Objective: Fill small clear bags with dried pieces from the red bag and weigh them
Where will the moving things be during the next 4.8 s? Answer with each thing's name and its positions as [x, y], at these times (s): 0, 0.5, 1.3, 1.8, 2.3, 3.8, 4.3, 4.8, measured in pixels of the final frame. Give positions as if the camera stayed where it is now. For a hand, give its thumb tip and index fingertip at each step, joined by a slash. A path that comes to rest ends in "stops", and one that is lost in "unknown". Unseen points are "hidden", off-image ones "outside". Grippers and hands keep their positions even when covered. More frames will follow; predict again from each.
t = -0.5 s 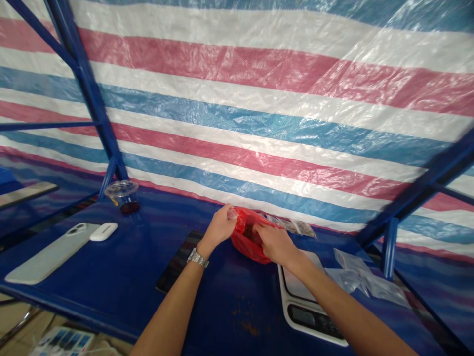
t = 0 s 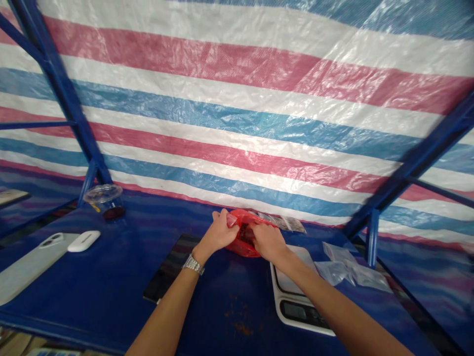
small clear zip bag: [231, 221] [233, 219] [238, 215] [243, 218] [226, 218] [225, 221] [233, 236] [234, 233]
red plastic bag of dried pieces: [245, 234] [243, 236] [263, 230] [263, 230] [263, 230] [257, 233] [258, 233] [263, 232]
small clear scoop cup: [249, 232] [247, 234] [259, 212] [250, 214] [256, 224] hidden [251, 234] hidden
right hand: [258, 237]/[249, 228] [247, 241]/[240, 234] [263, 219]/[255, 209] [261, 218]/[241, 210] [264, 227]/[251, 226] [259, 246]/[249, 231] [257, 238]/[249, 235] unknown

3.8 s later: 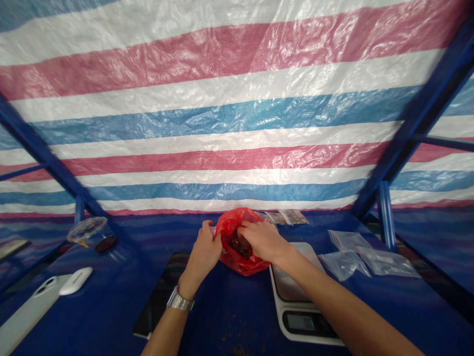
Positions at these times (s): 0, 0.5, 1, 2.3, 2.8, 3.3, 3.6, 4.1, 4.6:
small clear zip bag: [213, 232] [223, 248] [222, 245] [228, 233] [227, 228] [223, 237] [222, 241] [225, 255] [219, 240]
red plastic bag of dried pieces: [242, 242] [243, 242] [247, 241] [249, 250] [249, 250] [247, 243] stops
small clear scoop cup: hidden [244, 241] hidden [233, 227] [237, 218] [248, 235] [248, 235] [247, 236] [240, 233]
left hand: [221, 231]/[218, 227] [232, 229]/[229, 228] [235, 233]/[230, 223] [242, 233]/[233, 216] [237, 229]/[232, 215] unknown

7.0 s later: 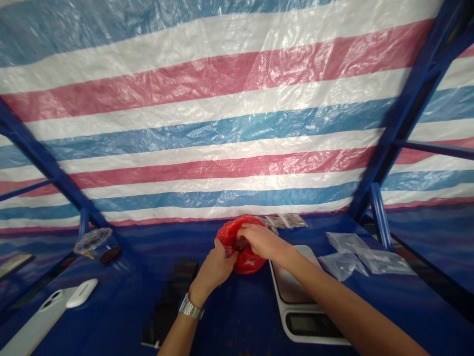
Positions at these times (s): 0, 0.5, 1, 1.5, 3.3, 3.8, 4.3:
small clear zip bag: [229, 251] [227, 240] [226, 239] [227, 237] [227, 249] [225, 246] [230, 242]
small clear scoop cup: [241, 242] [248, 240] [248, 238] [241, 226] [247, 238] [248, 235] [234, 234]
left hand: [235, 250]/[229, 240] [234, 245]/[229, 233] [233, 237]/[225, 226] [238, 232]/[234, 230] [233, 250]/[233, 240] [232, 244]/[229, 238] [241, 238]/[237, 232]
right hand: [251, 241]/[240, 244] [254, 241]/[241, 243] [257, 244]/[242, 245] [248, 227]/[237, 225] [251, 239]/[246, 239] [250, 241]/[243, 239] [240, 232]/[230, 234]

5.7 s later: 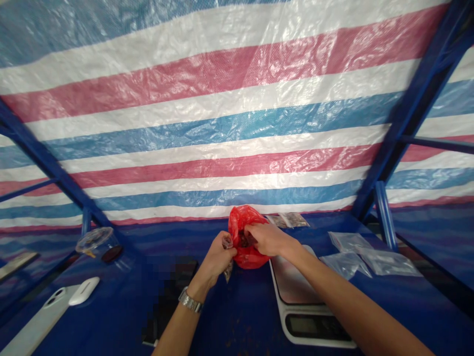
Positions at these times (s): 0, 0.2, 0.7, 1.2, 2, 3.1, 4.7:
small clear zip bag: [227, 256] [227, 254] [231, 244] [232, 244] [228, 247] [226, 249] [225, 245]
small clear scoop cup: [250, 237] [250, 239] [245, 233] [236, 236] [244, 242] [246, 243] [245, 234]
left hand: [233, 254]/[232, 244] [234, 251]/[233, 241] [242, 243]/[237, 241] [242, 242]/[239, 235] [234, 242]/[231, 241] [231, 247]/[231, 241] [236, 246]/[239, 242]
right hand: [257, 244]/[248, 240] [258, 246]/[248, 245] [251, 237]/[245, 235] [243, 236]/[233, 238] [252, 246]/[243, 245] [253, 245]/[245, 244] [245, 237]/[250, 239]

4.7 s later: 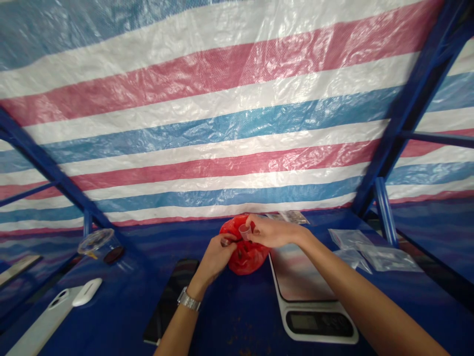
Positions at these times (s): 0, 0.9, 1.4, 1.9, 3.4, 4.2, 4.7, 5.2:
small clear zip bag: [225, 243] [235, 255] [232, 252] [235, 252] [239, 252] [238, 249] [236, 244] [232, 243]
small clear scoop cup: [245, 232] [246, 230] [248, 230] [248, 228] [255, 241] [248, 238] [250, 233] hidden
left hand: [236, 245]/[239, 240] [236, 259]/[246, 256] [235, 252]/[242, 252] [236, 253]/[242, 252] [244, 246]/[247, 246] [240, 246]/[245, 237] [240, 241]/[246, 237] [237, 240]/[243, 238]
right hand: [245, 236]/[250, 237] [246, 234]/[247, 231] [248, 233]/[250, 228] [250, 232]/[251, 228] [260, 248]/[264, 247] [249, 245]/[253, 243] [254, 241]/[256, 239] unknown

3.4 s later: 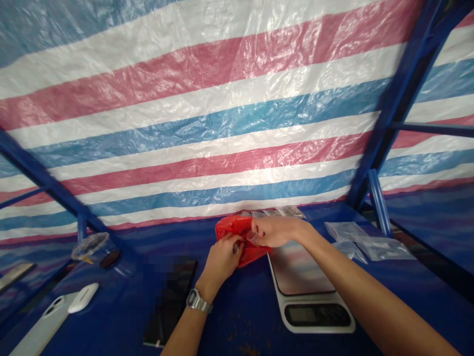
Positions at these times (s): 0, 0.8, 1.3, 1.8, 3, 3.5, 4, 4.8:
small clear zip bag: [236, 248] [236, 246] [234, 240] [229, 240] [225, 231] [227, 234] [226, 238] [227, 234]
small clear scoop cup: [252, 236] [245, 234] [246, 228] hidden [240, 234] [241, 236] [241, 238] hidden
left hand: [241, 242]/[245, 242] [238, 243]/[242, 234] [237, 237]/[243, 233] [234, 236]/[240, 234] [234, 233]/[225, 211] [235, 235]/[228, 218] [229, 239]/[228, 216] [229, 236]/[227, 214]
right hand: [257, 243]/[260, 242] [246, 241]/[250, 238] [250, 236]/[252, 234] unknown

